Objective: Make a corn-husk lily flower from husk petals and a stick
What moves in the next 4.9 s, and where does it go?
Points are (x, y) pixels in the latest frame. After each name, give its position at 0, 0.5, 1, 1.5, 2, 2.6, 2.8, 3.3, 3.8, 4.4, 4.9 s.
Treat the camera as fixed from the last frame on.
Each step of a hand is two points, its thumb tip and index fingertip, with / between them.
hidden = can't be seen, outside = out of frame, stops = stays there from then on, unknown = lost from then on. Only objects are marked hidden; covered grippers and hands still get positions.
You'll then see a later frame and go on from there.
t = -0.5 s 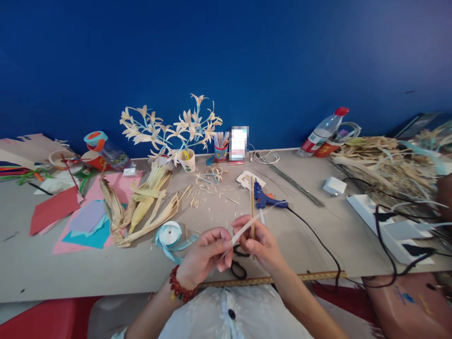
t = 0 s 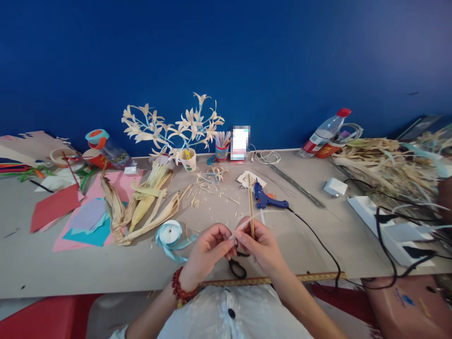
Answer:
thin wooden stick: (252, 218) (223, 226) (218, 228) (223, 232) (240, 229) (225, 227) (222, 232) (218, 249) (221, 250) (223, 245) (226, 248)
pale corn-husk strip: (235, 234) (231, 231) (230, 232) (229, 242) (233, 242) (232, 230) (232, 231) (228, 239) (228, 260) (228, 254) (232, 248)
left hand: (235, 239)/(231, 241) (229, 235)/(225, 237) (226, 235)/(224, 240) (225, 243)/(223, 247) (223, 242)/(220, 247) (224, 237)/(222, 239) (224, 241)/(224, 237) (214, 250)/(229, 223) (227, 242)/(237, 243) (228, 241)/(231, 246) (226, 238)/(228, 243)
right hand: (237, 232)/(241, 238) (226, 239)/(232, 252) (226, 236)/(235, 256) (234, 237)/(247, 259) (251, 236)/(265, 261) (229, 241)/(233, 255) (228, 237)/(238, 256) (226, 246)/(243, 265) (230, 247)/(251, 275) (232, 243)/(248, 264) (236, 248)/(246, 266)

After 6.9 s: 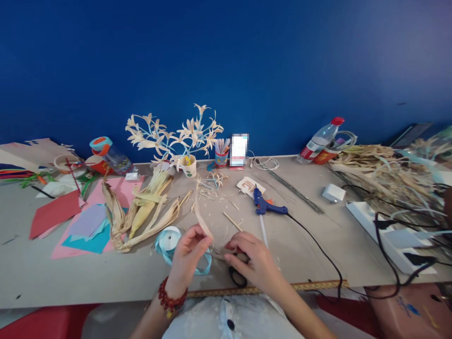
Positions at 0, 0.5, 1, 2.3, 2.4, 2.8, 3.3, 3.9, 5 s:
pale corn-husk strip: (206, 229) (200, 227) (199, 222) (210, 222) (210, 221) (209, 221) (215, 227) (216, 227) (232, 250)
black-handled scissors: (230, 261) (232, 260) (244, 256) (232, 249) (232, 249) (233, 248) (236, 243) (236, 252) (247, 223)
left hand: (211, 235)/(210, 238) (196, 224)/(194, 224) (195, 220)/(192, 221) (209, 219)/(205, 222) (209, 219)/(205, 222) (208, 218)/(205, 222) (213, 224)/(212, 228) (218, 228)/(218, 235) (233, 248)/(227, 254)
right hand: (227, 256)/(229, 255) (245, 269)/(242, 263) (244, 266)/(246, 262) (230, 263)/(236, 261) (229, 262)/(237, 262) (228, 258)/(242, 261) (235, 257)/(239, 255) (239, 267)/(246, 265) (232, 241)/(234, 229)

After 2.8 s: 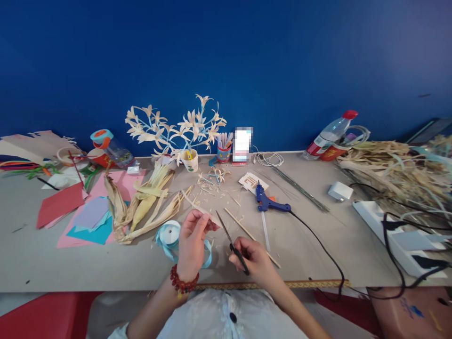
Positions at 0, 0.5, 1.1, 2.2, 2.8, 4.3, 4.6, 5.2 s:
pale corn-husk strip: (208, 218) (214, 224) (216, 224) (231, 247) (228, 240) (224, 231) stops
black-handled scissors: (232, 246) (236, 241) (236, 249) (248, 219) (250, 219) (234, 252) stops
left hand: (208, 215)/(204, 218) (213, 220)/(211, 224) (218, 225)/(217, 232) (232, 245)/(227, 251) (228, 241)/(224, 247) (223, 237)/(220, 243) stops
right hand: (228, 255)/(241, 258) (234, 254)/(239, 252) (238, 264)/(246, 262) (232, 238)/(234, 226) (235, 231)/(238, 227) (234, 268)/(239, 268) stops

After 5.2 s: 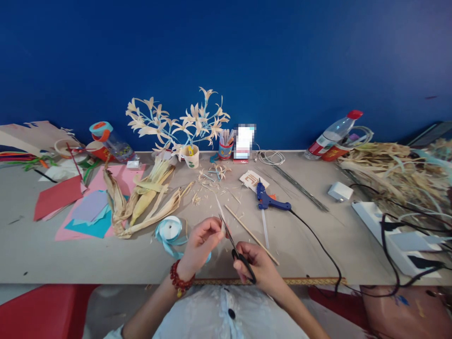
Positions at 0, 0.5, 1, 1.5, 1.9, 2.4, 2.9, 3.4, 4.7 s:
pale corn-husk strip: (223, 227) (224, 229) (223, 228) (222, 225) (222, 224) (222, 224) (230, 234) (226, 236) (214, 222)
black-handled scissors: (234, 249) (234, 248) (235, 248) (233, 246) (234, 246) (234, 246) (255, 224) (250, 223) (234, 246)
left hand: (222, 232)/(220, 238) (224, 233)/(221, 238) (223, 232)/(219, 238) (222, 226)/(219, 232) (222, 226)/(221, 232) (222, 226)/(221, 233) (228, 234)/(225, 240) (223, 228)/(225, 232) (220, 224)/(220, 229)
right hand: (234, 264)/(241, 263) (233, 264)/(241, 263) (232, 259)/(244, 261) (233, 262)/(239, 260) (230, 259)/(240, 257) (230, 258)/(241, 259) (236, 239)/(241, 229) (231, 238)/(239, 229) (234, 264)/(241, 261)

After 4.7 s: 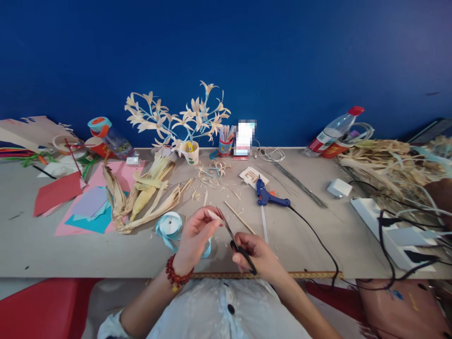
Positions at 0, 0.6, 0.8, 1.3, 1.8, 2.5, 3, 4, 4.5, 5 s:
pale corn-husk strip: (214, 217) (214, 216) (215, 216) (216, 217) (216, 217) (228, 233) (229, 231) (224, 217) stops
black-handled scissors: (234, 241) (236, 243) (237, 244) (237, 245) (238, 244) (246, 217) (242, 219) (233, 239) stops
left hand: (220, 219)/(220, 224) (220, 220)/(219, 226) (220, 221)/(219, 225) (221, 222)/(221, 226) (221, 222)/(219, 226) (227, 237)/(226, 241) (224, 237)/(225, 240) (222, 220)/(220, 226) stops
right hand: (233, 258)/(241, 255) (236, 260)/(248, 255) (235, 261)/(250, 256) (236, 262)/(251, 255) (233, 260)/(254, 254) (232, 239)/(239, 228) (225, 237)/(235, 223) (229, 256)/(239, 253) (228, 255)/(241, 251) (227, 256)/(243, 252)

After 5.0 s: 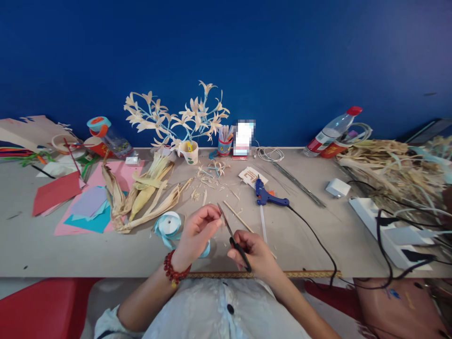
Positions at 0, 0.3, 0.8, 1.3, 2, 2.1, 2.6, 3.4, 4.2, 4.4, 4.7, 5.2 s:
pale corn-husk strip: (222, 218) (222, 227) (227, 230) (223, 221) (218, 215) (218, 215) (216, 214) (217, 215) (217, 216) (217, 216) (215, 219) (210, 220)
black-handled scissors: (232, 238) (244, 227) (244, 222) (253, 219) (234, 240) (234, 240) (234, 241) (236, 242) (236, 242) (236, 242) (236, 237) (230, 234)
left hand: (221, 219)/(218, 225) (223, 224)/(220, 229) (225, 228)/(223, 232) (224, 223)/(224, 226) (221, 218)/(222, 223) (221, 218)/(221, 223) (220, 218)/(219, 223) (221, 220)/(217, 225) (222, 222)/(217, 226) (223, 222)/(219, 227) (218, 220)/(215, 225) (213, 221)/(209, 226)
right hand: (226, 255)/(242, 251) (229, 244)/(240, 237) (228, 240)/(237, 227) (231, 225)/(239, 220) (229, 257)/(239, 252) (229, 257)/(240, 253) (230, 255)/(244, 253) (232, 259)/(245, 255) (231, 258)/(247, 254) (230, 256)/(248, 254) (230, 252)/(244, 250) (238, 245)/(241, 242)

